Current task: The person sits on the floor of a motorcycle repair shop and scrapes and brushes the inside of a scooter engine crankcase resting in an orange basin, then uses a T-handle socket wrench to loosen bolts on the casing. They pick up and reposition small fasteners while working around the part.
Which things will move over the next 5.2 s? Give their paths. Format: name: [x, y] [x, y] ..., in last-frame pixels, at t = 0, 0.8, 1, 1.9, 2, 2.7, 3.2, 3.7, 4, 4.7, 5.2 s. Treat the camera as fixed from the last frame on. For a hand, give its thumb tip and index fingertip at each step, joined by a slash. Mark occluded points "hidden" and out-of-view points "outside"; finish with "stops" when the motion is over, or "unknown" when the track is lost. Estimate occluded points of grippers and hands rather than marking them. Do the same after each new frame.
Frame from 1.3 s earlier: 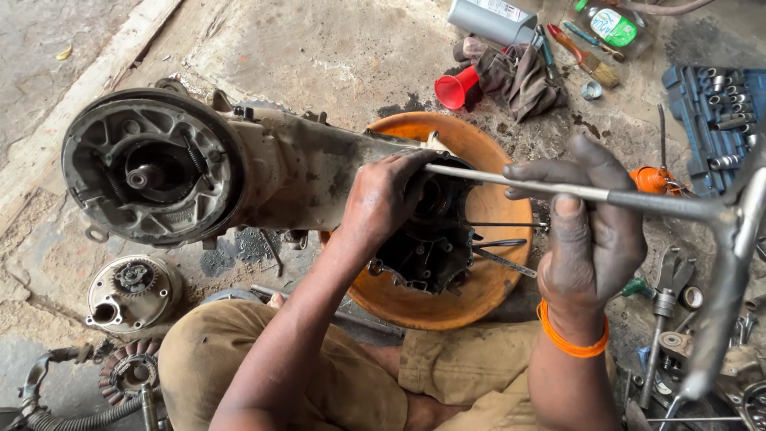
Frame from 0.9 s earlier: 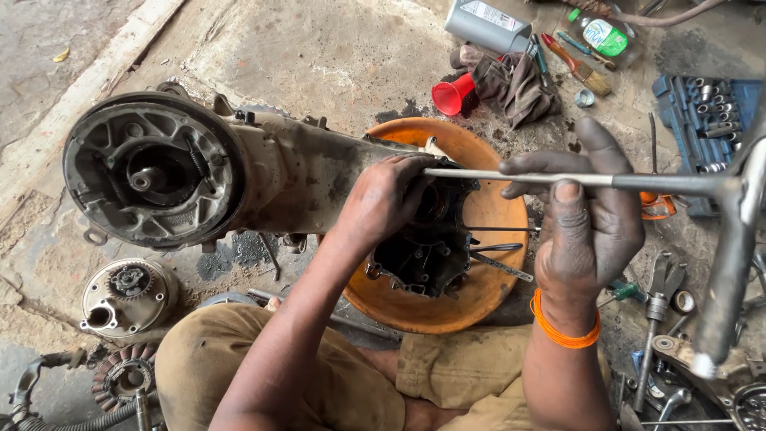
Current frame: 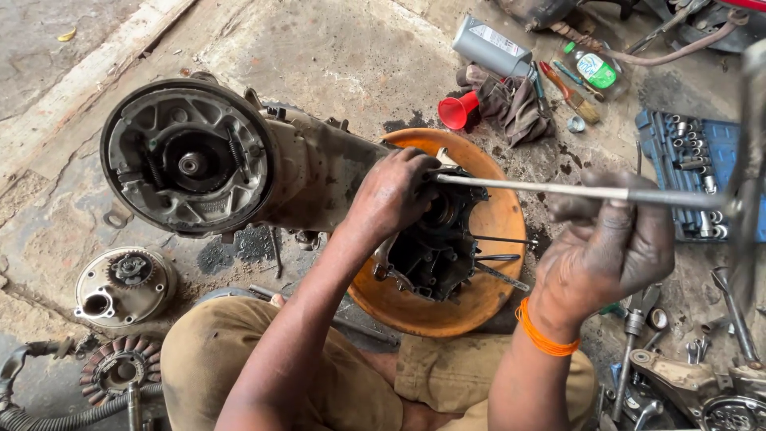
metal T-handle socket wrench: [622, 194] [599, 201] [600, 180] [595, 208] [594, 202] [598, 192] [604, 186] [601, 203] [610, 177] [610, 176] [618, 168]
right hand: [623, 194]/[617, 178] [627, 182]/[685, 149] [640, 194]/[665, 161] [619, 187]/[651, 158] [622, 195]/[643, 163] [619, 205]/[625, 201] [619, 186]/[622, 186] [739, 236]/[641, 207] [651, 191]/[657, 159] [616, 181]/[641, 152] [611, 179]/[639, 146]

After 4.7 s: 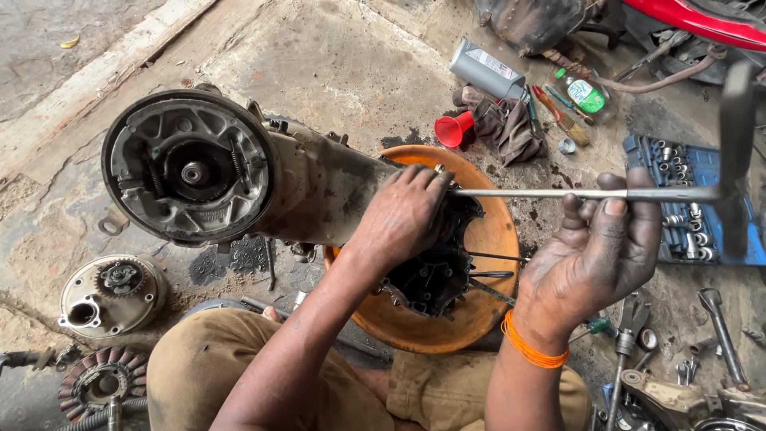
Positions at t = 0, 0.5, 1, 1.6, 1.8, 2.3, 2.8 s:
metal T-handle socket wrench: [613, 194] [620, 186] [621, 187] [631, 189] [619, 216] [619, 229] [702, 267]
left hand: [439, 205]/[442, 179] [439, 201]/[447, 175] [435, 201]/[437, 182] [439, 199]/[445, 171] [435, 196]/[441, 179] [430, 195]/[433, 177] [420, 207]/[431, 184]
right hand: [618, 200]/[643, 172] [613, 197]/[641, 166] [607, 198]/[631, 170] [590, 201]/[623, 167] [589, 219]/[620, 186] [603, 229]/[612, 208] [733, 249]/[705, 246]

